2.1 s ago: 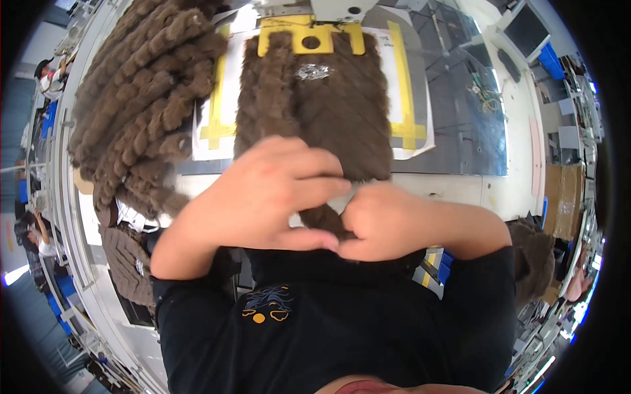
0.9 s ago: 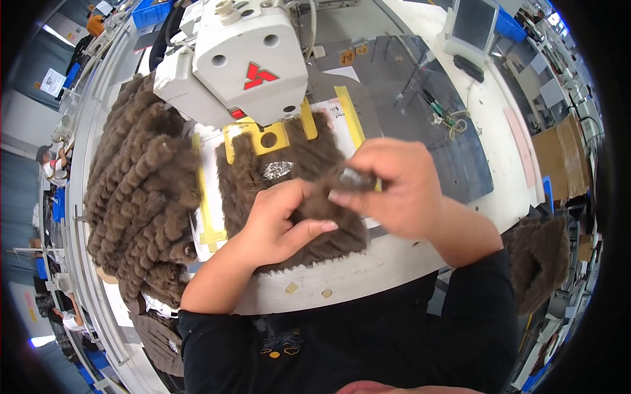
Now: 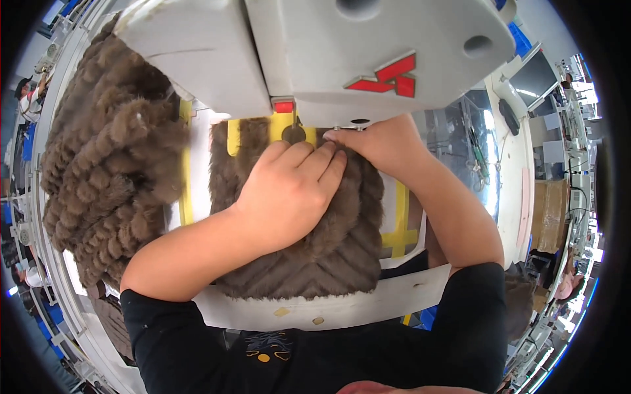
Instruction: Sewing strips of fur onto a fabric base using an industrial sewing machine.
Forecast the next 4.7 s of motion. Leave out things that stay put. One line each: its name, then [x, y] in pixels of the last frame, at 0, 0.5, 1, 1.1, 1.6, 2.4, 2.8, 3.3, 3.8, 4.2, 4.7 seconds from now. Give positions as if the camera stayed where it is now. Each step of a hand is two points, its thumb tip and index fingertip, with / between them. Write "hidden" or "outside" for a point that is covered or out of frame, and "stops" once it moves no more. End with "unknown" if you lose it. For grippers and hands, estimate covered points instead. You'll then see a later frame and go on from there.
left hand: [319, 186]/[338, 158] [321, 173]/[333, 148] [325, 168]/[329, 157] [326, 167]/[330, 158] [323, 164]/[326, 155] [315, 160]/[322, 151] [320, 162]/[326, 148] [320, 164]/[325, 153] [324, 166]/[324, 159] [323, 165]/[323, 158] [329, 164]/[330, 157]
right hand: [334, 139]/[337, 117] [338, 124]/[341, 102] [350, 120]/[355, 102] [351, 117]/[355, 100] [352, 115]/[352, 98] [352, 115]/[353, 106] [371, 151]/[346, 137] [362, 160]/[352, 149] [362, 156]/[354, 147] [361, 155]/[354, 148] [368, 155]/[361, 148]

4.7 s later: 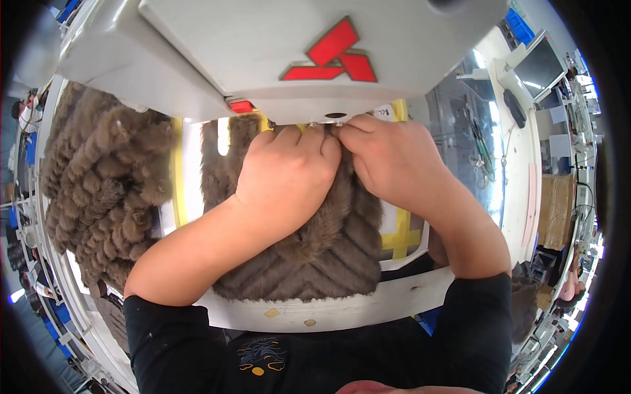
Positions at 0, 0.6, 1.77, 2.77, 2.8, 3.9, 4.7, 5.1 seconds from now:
brown twisted fur strip: [305, 248] [304, 249] [304, 242] [291, 226] [292, 226] [275, 227] [271, 243] [273, 247]
brown fur panel with black backing: [294, 214] [296, 213] [297, 209] [285, 198] [285, 198] [291, 209] [296, 215] [292, 211]
left hand: [317, 161]/[317, 154] [314, 168]/[320, 151] [315, 174]/[322, 153] [292, 163]/[297, 151] [293, 162]/[297, 151] [284, 158]/[293, 145] [288, 179]/[297, 165] [292, 181]/[300, 166]
right hand: [359, 150]/[351, 143] [367, 138]/[341, 130] [368, 128]/[349, 122] [354, 107]/[346, 100] [355, 108]/[347, 102] [349, 146]/[322, 137] [348, 167]/[321, 161] [352, 168]/[325, 162]

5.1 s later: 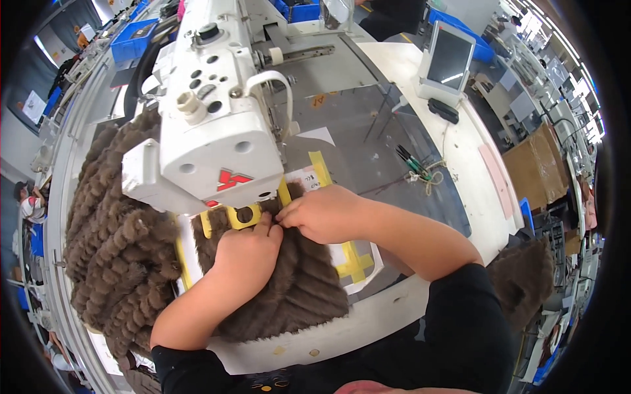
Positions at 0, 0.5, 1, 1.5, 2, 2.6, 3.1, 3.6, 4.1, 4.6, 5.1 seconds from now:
brown twisted fur strip: [264, 295] [258, 293] [301, 274] [333, 302] [335, 319] [322, 344] [310, 346] [299, 336] hidden hidden hidden
brown fur panel with black backing: [274, 268] [273, 265] [305, 255] [323, 283] [348, 293] [334, 316] [328, 323] [328, 323] [342, 325] [341, 322] [342, 338]
left hand: [266, 244]/[269, 232] [256, 248]/[264, 231] [308, 286]/[296, 270] [317, 302]/[324, 295] [274, 277]/[254, 252] [289, 301]/[286, 289] [283, 301]/[285, 285] [278, 318]/[283, 289] [272, 347]/[294, 350] [275, 316]/[294, 310] [276, 332]/[281, 341]
right hand: [306, 223]/[287, 225] [301, 220]/[282, 221] [327, 211]/[315, 206] [368, 225]/[359, 208] [393, 258]/[383, 245] [390, 292]/[375, 268] [396, 309]/[394, 297] [381, 298]/[367, 290] [389, 284]/[376, 276] [385, 311]/[386, 306] [394, 324]/[396, 322]

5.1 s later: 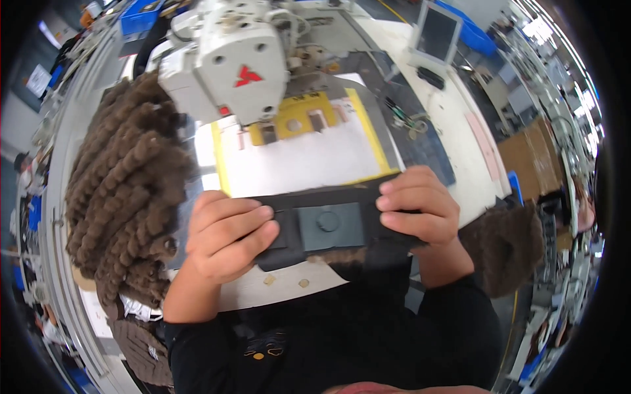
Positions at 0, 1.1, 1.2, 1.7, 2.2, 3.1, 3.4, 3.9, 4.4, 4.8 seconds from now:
brown fur panel with black backing: [333, 229] [415, 210] [445, 183] [526, 230] [501, 240] [504, 233] [505, 243] hidden hidden hidden
left hand: [270, 227]/[274, 227] [253, 192]/[249, 180] [250, 183]/[249, 177] [259, 178]/[260, 178] [262, 186]/[261, 182] [262, 189]/[262, 184] [264, 189]/[263, 183] [280, 203]/[275, 191] [93, 269]/[91, 271] [136, 357]/[137, 370]
right hand: [383, 221]/[384, 214] [476, 202]/[481, 173] [503, 186]/[512, 158] [566, 233]/[562, 231] [526, 242]/[526, 234] [516, 235]/[525, 230] [535, 226]/[545, 227] [492, 191]/[496, 180] [403, 173]/[400, 166] [399, 168]/[399, 161]

